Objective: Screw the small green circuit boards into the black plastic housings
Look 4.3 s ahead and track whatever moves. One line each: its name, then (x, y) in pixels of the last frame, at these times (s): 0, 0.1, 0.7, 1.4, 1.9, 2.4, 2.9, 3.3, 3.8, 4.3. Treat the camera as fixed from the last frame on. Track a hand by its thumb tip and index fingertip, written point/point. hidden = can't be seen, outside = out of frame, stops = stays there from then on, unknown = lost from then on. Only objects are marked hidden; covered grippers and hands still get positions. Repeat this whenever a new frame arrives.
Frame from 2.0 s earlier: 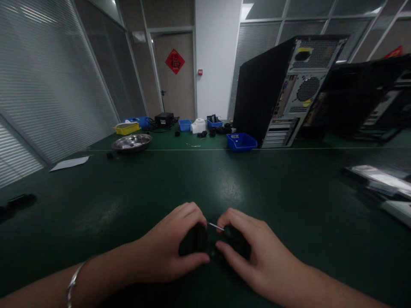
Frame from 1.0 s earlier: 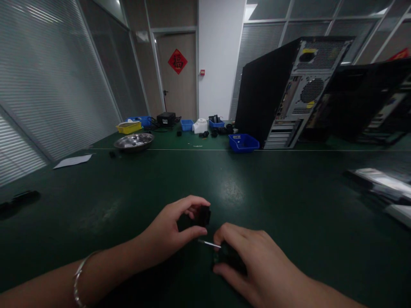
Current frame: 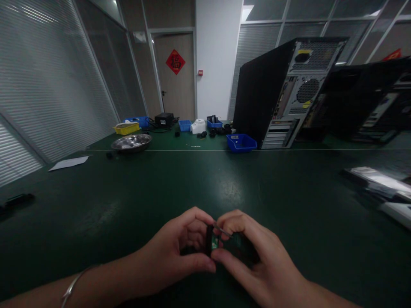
dark green-handled screwdriver: (236, 241) (236, 245) (231, 251) (231, 233) (227, 229) (227, 233) (223, 232) (222, 234) (225, 230) (221, 239)
black plastic housing: (209, 240) (211, 238) (157, 172) (182, 191) (197, 213) (196, 221) (197, 219) (196, 219) (196, 216) (194, 215)
small green circuit board: (215, 243) (213, 243) hidden hidden (195, 212) (196, 219) (196, 217) stops
left hand: (219, 273)/(219, 231) (220, 263)/(221, 228) (159, 169)/(164, 170) (183, 186)/(192, 188) (197, 217)/(208, 213) (202, 226)/(212, 218) (203, 227)/(209, 216) (202, 226)/(209, 215) (200, 222)/(208, 214) (204, 226)/(195, 208)
right hand: (218, 250)/(221, 244) (217, 254)/(220, 247) (222, 257)/(218, 255) (223, 240)/(218, 231) (224, 235)/(207, 223) (223, 238)/(206, 224) (221, 239)/(203, 225) (221, 240)/(203, 227) (223, 239)/(207, 219) (223, 246)/(204, 224)

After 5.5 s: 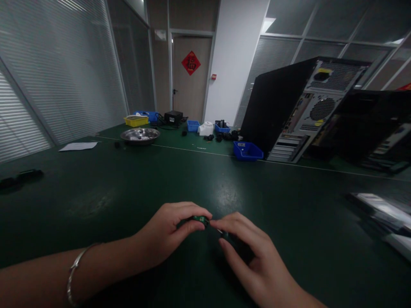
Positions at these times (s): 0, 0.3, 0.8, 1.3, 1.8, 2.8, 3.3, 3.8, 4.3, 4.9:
dark green-handled screwdriver: (229, 239) (228, 240) (230, 233) (232, 232) (233, 232) (244, 227) (233, 232) (229, 237) (232, 230) (250, 240)
black plastic housing: (201, 221) (201, 226) (201, 220) (206, 282) (206, 275) (206, 222) (200, 208) (202, 208) (203, 210) (213, 232)
small green circuit board: (201, 219) (201, 224) (199, 217) (211, 275) (213, 220) (213, 220) (213, 220) (215, 226) (217, 232) (221, 233)
left hand: (203, 224)/(215, 220) (203, 228)/(214, 225) (203, 223)/(214, 224) (208, 289)/(227, 291) outside/(217, 269) (207, 239)/(213, 213) (203, 220)/(204, 201) (206, 220)/(206, 201) (206, 224)/(208, 203) (216, 254)/(222, 222)
right hand: (223, 241)/(208, 226) (223, 243)/(208, 230) (225, 238)/(213, 222) (225, 235)/(216, 222) (225, 236)/(216, 224) (226, 237)/(231, 232) (227, 237)/(220, 237) (222, 239)/(211, 237) (224, 239)/(225, 235) (223, 241)/(239, 247)

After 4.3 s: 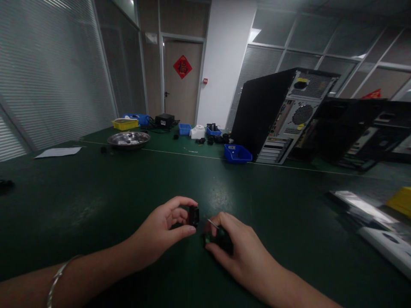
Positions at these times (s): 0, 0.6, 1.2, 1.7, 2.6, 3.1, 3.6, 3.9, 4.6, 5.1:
dark green-handled screwdriver: (222, 235) (238, 245) (237, 247) (231, 251) (224, 229) (218, 241) (218, 244) (218, 244) (218, 246) (223, 239)
black plastic housing: (193, 216) (203, 239) (204, 240) (191, 213) (189, 218) (191, 225) (191, 230) (191, 229) (190, 229) (194, 228)
small green circuit board: (207, 239) (209, 240) (208, 241) (199, 231) (186, 218) (190, 224) (191, 229) stops
left hand: (196, 231)/(198, 208) (206, 261)/(211, 228) (210, 261)/(211, 227) (193, 212)/(196, 205) (195, 221)/(204, 213) (195, 230)/(204, 221) (195, 235)/(206, 226) (195, 234)/(206, 227) (194, 235)/(205, 227) (194, 235)/(205, 230)
right hand: (214, 245)/(215, 240) (212, 247)/(228, 252) (211, 249)/(222, 253) (214, 252)/(217, 256) (218, 233)/(210, 219) (215, 244)/(198, 227) (214, 247)/(196, 230) (215, 248)/(197, 233) (214, 251)/(196, 235) (218, 247)/(206, 223)

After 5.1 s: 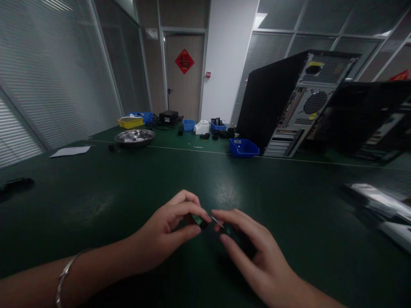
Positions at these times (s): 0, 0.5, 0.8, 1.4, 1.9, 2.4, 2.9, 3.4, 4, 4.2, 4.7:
dark green-handled screwdriver: (230, 232) (227, 242) (225, 248) (225, 238) (226, 235) (227, 234) (231, 228) (232, 227) (232, 246) (237, 265) (232, 266)
black plastic housing: (200, 221) (201, 215) (205, 220) (198, 218) (198, 219) (199, 217) (200, 229) (207, 281) (198, 248) (196, 235) (195, 216)
small green circuit board: (198, 220) (201, 213) (203, 217) (197, 216) (198, 219) (199, 216) (208, 248) (220, 294) hidden hidden hidden
left hand: (201, 228)/(211, 223) (202, 222)/(202, 205) (203, 231)/(212, 211) (198, 224)/(208, 216) (200, 223)/(206, 214) (202, 226)/(205, 212) (202, 231)/(208, 227) outside/(225, 291) (203, 276)/(208, 247) (202, 254)/(206, 231) (200, 232)/(204, 211)
right hand: (225, 240)/(212, 216) (222, 248)/(206, 218) (222, 257)/(203, 228) (222, 239)/(204, 222) (223, 239)/(205, 222) (223, 239)/(206, 220) (225, 233)/(211, 215) (226, 231)/(215, 216) (229, 264)/(226, 252) (242, 306)/(227, 266) (244, 299)/(224, 274)

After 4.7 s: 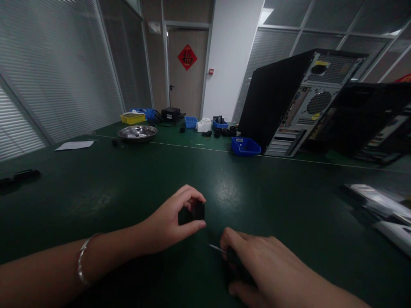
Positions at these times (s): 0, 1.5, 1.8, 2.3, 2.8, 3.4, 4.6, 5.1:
dark green-handled screwdriver: (233, 258) (241, 233) (233, 239) (236, 230) (232, 231) (232, 240) (230, 237) (233, 224)
black plastic housing: (198, 210) (212, 230) (213, 229) (173, 169) (209, 221) (208, 232) (151, 159) (193, 198)
small green circuit board: hidden (219, 230) (217, 228) (214, 224) (211, 221) hidden hidden hidden
left hand: (203, 225)/(207, 206) (218, 254)/(220, 219) (220, 239)/(218, 224) (174, 171)/(177, 164) (215, 226)/(216, 211) (218, 241)/(212, 222) (151, 160)/(158, 155) (197, 191)/(206, 189)
right hand: (244, 287)/(225, 264) (220, 237)/(225, 231) (214, 244)/(218, 239) (224, 235)/(225, 234) (219, 239)/(216, 225) (221, 245)/(214, 232) (222, 239)/(210, 231) (224, 229)/(215, 212)

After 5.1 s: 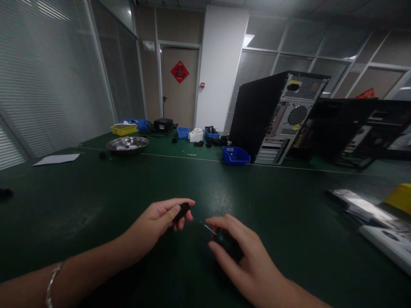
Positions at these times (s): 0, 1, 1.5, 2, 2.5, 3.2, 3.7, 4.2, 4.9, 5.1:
dark green-handled screwdriver: (222, 239) (215, 242) (214, 243) (216, 246) (218, 247) (217, 246) (216, 246) (217, 241) (222, 233) (223, 233)
black plastic housing: (182, 212) (188, 226) (189, 230) (188, 228) (194, 234) (188, 228) (190, 235) (192, 229) (191, 284) (191, 302)
small green circuit board: hidden (188, 226) (189, 229) (189, 228) (193, 233) (188, 225) (191, 235) (194, 256) (199, 296) outside
left hand: (186, 204)/(195, 202) (195, 238)/(204, 222) (194, 241)/(203, 225) (196, 241)/(204, 224) (197, 244)/(200, 219) (194, 238)/(201, 224) (193, 241)/(201, 233) (194, 235)/(196, 224) outside outside/(214, 291)
right hand: (213, 245)/(203, 226) (214, 244)/(196, 228) (212, 245)/(195, 231) (213, 248)/(195, 233) (214, 250)/(197, 236) (213, 253)/(196, 234) (213, 249)/(196, 236) (214, 246)/(199, 232) (217, 236)/(205, 222) (217, 235)/(206, 223)

